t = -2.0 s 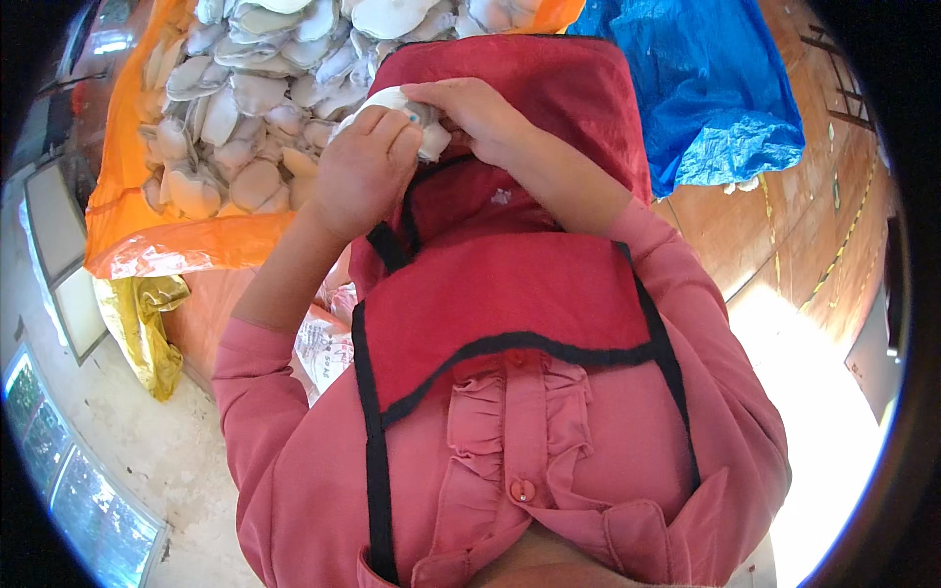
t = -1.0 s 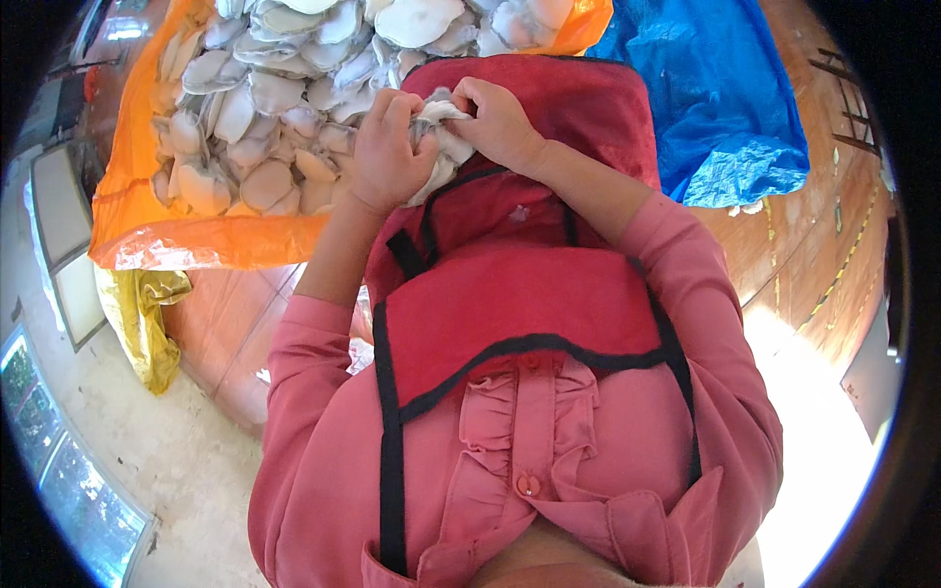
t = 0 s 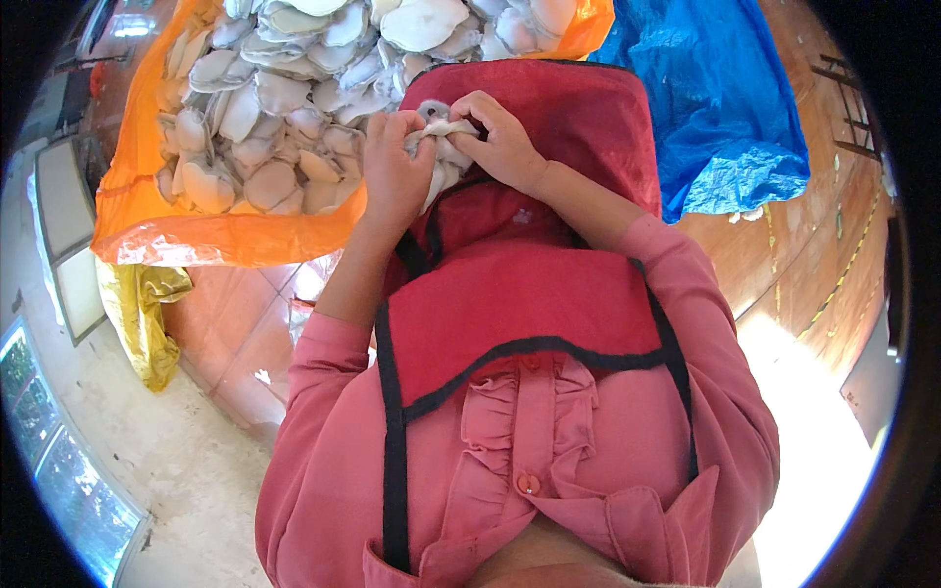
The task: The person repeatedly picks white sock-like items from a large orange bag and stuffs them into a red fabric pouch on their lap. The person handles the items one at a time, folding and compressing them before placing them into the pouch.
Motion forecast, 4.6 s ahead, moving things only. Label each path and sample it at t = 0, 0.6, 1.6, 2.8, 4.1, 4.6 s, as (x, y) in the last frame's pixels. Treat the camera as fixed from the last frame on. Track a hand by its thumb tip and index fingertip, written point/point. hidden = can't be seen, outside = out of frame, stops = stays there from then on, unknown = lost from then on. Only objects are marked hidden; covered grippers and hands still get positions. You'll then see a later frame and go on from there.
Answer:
white and gray plush fabric piece: (443, 147) (444, 161) (468, 166) (452, 228) (486, 258) (485, 257)
left hand: (428, 138)/(419, 125) (421, 143)/(415, 134) (472, 169)/(450, 144) (427, 175)/(437, 163) (472, 247)/(475, 223) (479, 249)/(480, 221)
right hand: (454, 136)/(455, 121) (435, 139)/(419, 117) (440, 109)/(443, 121) (474, 201)/(452, 154) (503, 215)/(499, 201) (515, 194)/(514, 202)

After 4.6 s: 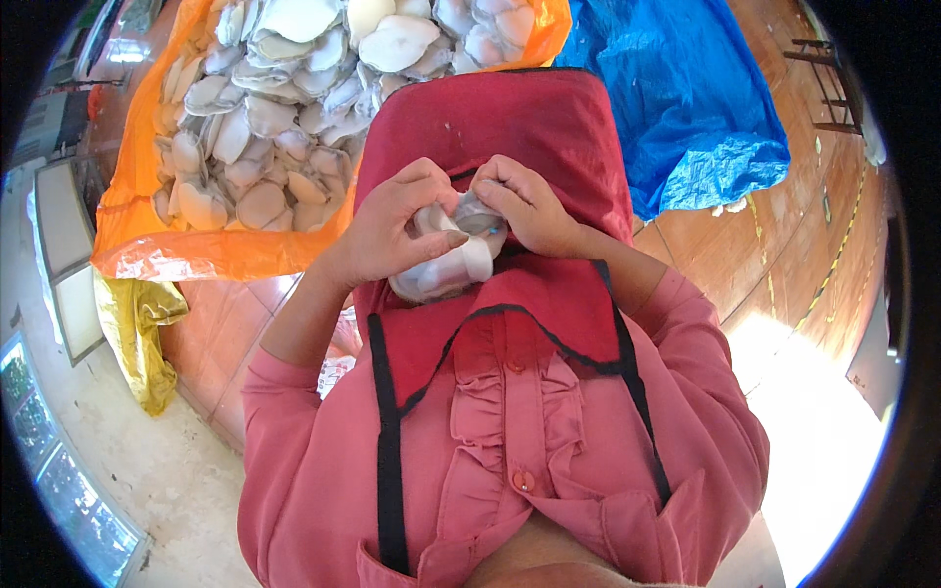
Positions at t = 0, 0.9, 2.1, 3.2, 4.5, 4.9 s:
white and gray plush fabric piece: (454, 250) (473, 223) (468, 210) (448, 173) (429, 178) (423, 175)
left hand: (446, 240)/(445, 214) (450, 179)/(464, 172) (461, 217)/(464, 178) (445, 177)/(426, 154) (438, 179)/(418, 161) (437, 181)/(416, 158)
right hand: (479, 190)/(481, 198) (489, 207)/(492, 203) (482, 199)/(492, 214) (481, 162)/(478, 153) (432, 185)/(436, 163) (432, 180)/(433, 158)

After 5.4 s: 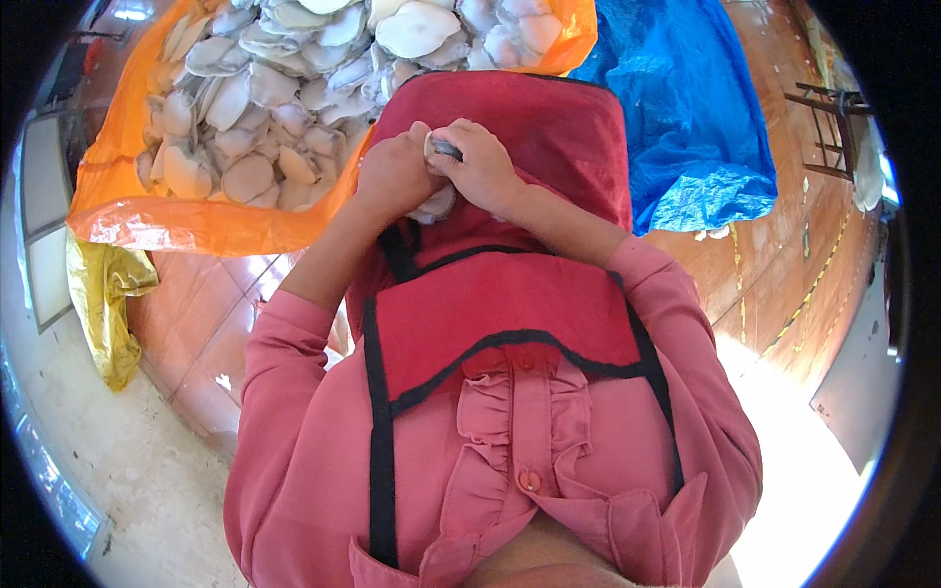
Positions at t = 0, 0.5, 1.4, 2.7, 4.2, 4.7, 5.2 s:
white and gray plush fabric piece: (437, 176) (442, 197) (427, 184) (427, 199) (430, 210) (423, 205) (424, 201)
left hand: (442, 160)/(420, 144) (446, 160)/(412, 139) (423, 176)/(400, 185) (419, 192)/(398, 197) (418, 218)/(405, 219) (413, 195)/(409, 174) (419, 197)/(409, 177)
right hand: (431, 158)/(436, 144) (405, 119)/(424, 134) (421, 114)/(429, 140) (402, 141)/(409, 140) (402, 163)/(395, 169) (403, 155)/(397, 163) (401, 162)/(405, 169)

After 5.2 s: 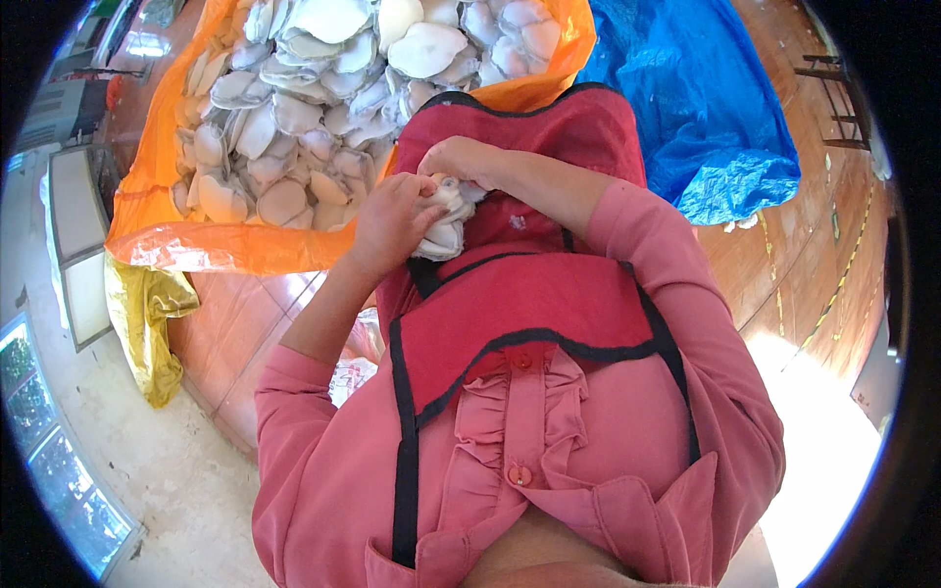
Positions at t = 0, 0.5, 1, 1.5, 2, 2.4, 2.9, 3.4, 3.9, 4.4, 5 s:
white and gray plush fabric piece: (447, 213) (445, 204) (450, 202) (423, 198) (428, 194) (450, 202) (453, 204) (457, 212) (452, 207) stops
left hand: (440, 209)/(429, 191) (448, 225)/(432, 196) (445, 208)/(429, 191) (406, 194)/(403, 189) (402, 176)/(402, 172) (438, 192)/(428, 181) (443, 209)/(430, 198) (439, 210)/(428, 203) (430, 204)/(432, 190) (429, 230)/(425, 194) (383, 179)/(379, 157)
right hand: (423, 179)/(428, 184) (416, 173)/(420, 178) (417, 169)/(422, 175) (437, 172)/(419, 165) (438, 188)/(414, 143) (448, 179)/(437, 154) (446, 186)/(437, 160) (455, 197)/(436, 176) (450, 188)/(447, 162) (457, 185)/(447, 154) (459, 177)/(448, 158)

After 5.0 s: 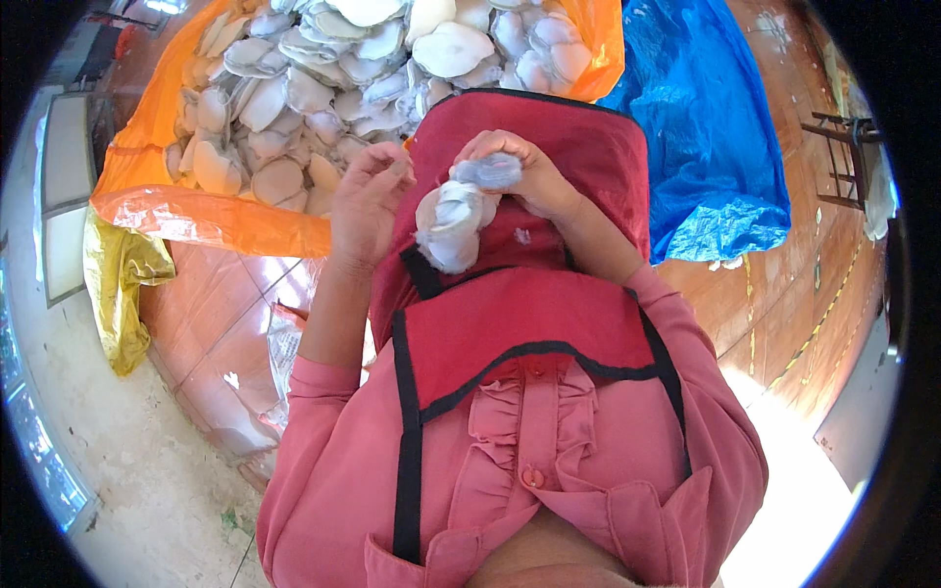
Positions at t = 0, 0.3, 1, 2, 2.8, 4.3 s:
white and gray plush fabric piece: (460, 212) (464, 209) (462, 208) (445, 202) (450, 216) (449, 233)
left hand: (402, 173)/(401, 150) (439, 195)/(436, 181) (458, 208)/(445, 197) (418, 193)/(410, 185) (448, 225)/(439, 201) (436, 248)/(427, 231)
right hand: (480, 184)/(472, 164) (459, 182)/(456, 167) (444, 172)/(451, 164) (442, 170)/(427, 157) (424, 162)/(440, 158) (421, 177)/(427, 191)

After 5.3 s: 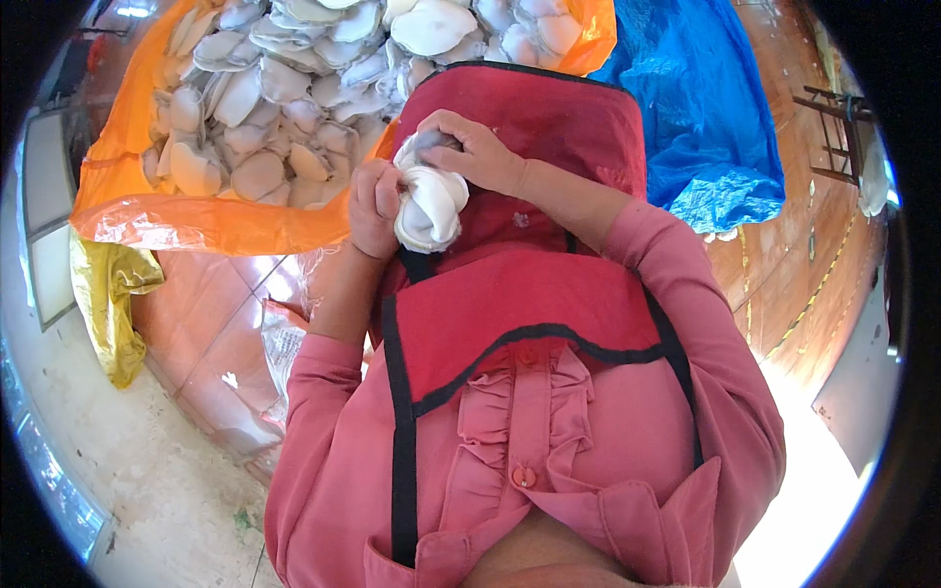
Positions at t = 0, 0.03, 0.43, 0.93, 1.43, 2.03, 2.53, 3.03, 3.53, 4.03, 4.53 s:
white and gray plush fabric piece: (429, 194) (431, 194) (426, 209) (438, 213) (445, 221) (441, 219) (446, 221) (438, 218) (453, 207) (467, 211) (469, 199)
left hand: (406, 192)/(400, 173) (407, 191)/(401, 173) (415, 199)/(408, 173) (422, 225)/(414, 201) (438, 236)/(425, 212) (444, 237)/(431, 215) (430, 244)/(429, 228) (424, 237)/(425, 217) (434, 200)/(436, 187) (453, 201)/(456, 187) (457, 186)/(454, 170)
right hand: (426, 161)/(420, 141) (424, 157)/(420, 139) (415, 154)/(414, 145) (419, 156)/(423, 161) (427, 167)/(427, 170) (419, 171)/(422, 176) (419, 170)/(422, 180) (418, 173)/(402, 170) (479, 208)/(456, 173) (497, 209)/(473, 178) (485, 189)/(478, 162)

